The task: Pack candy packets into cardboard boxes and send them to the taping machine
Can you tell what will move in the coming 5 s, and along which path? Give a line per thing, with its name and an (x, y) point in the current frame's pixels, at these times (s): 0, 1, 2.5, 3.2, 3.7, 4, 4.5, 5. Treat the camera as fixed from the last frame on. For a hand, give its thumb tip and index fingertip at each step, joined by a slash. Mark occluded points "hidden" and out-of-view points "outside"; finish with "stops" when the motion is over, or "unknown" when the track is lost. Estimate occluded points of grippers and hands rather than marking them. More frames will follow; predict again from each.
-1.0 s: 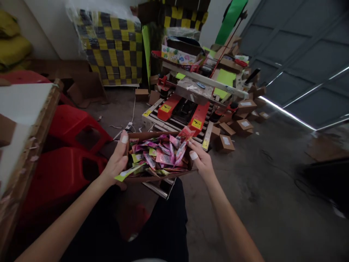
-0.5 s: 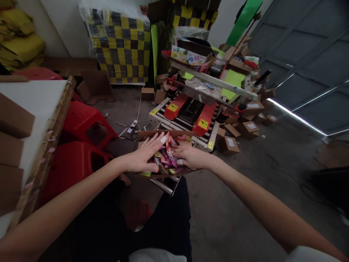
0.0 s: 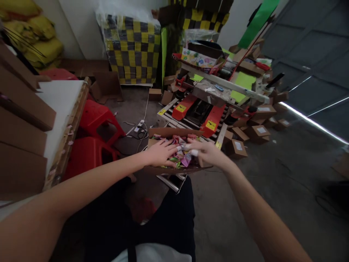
cardboard box of candy packets: (177, 151) (187, 156) (180, 154) (179, 157) (183, 157) (186, 157) (188, 129) hidden
left hand: (175, 166)/(179, 148) (202, 147)/(205, 134) unknown
right hand: (190, 150)/(183, 148) (206, 156)/(217, 144) (175, 146)/(178, 130) (176, 150)/(180, 135) (185, 148)/(199, 131) (200, 149)/(213, 137) (180, 141)/(187, 125) (89, 193)/(86, 185)

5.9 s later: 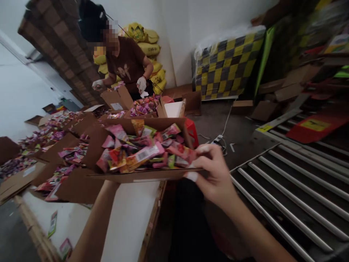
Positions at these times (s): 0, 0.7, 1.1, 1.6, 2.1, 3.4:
cardboard box of candy packets: (143, 151) outside outside outside (343, 197) outside
right hand: (186, 172)/(187, 174) outside outside outside/(347, 184) (342, 198)/(346, 183) (334, 197)/outside

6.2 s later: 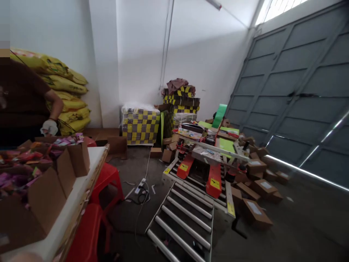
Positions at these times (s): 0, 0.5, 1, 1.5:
cardboard box of candy packets: hidden (178, 219) (204, 207) (222, 216)

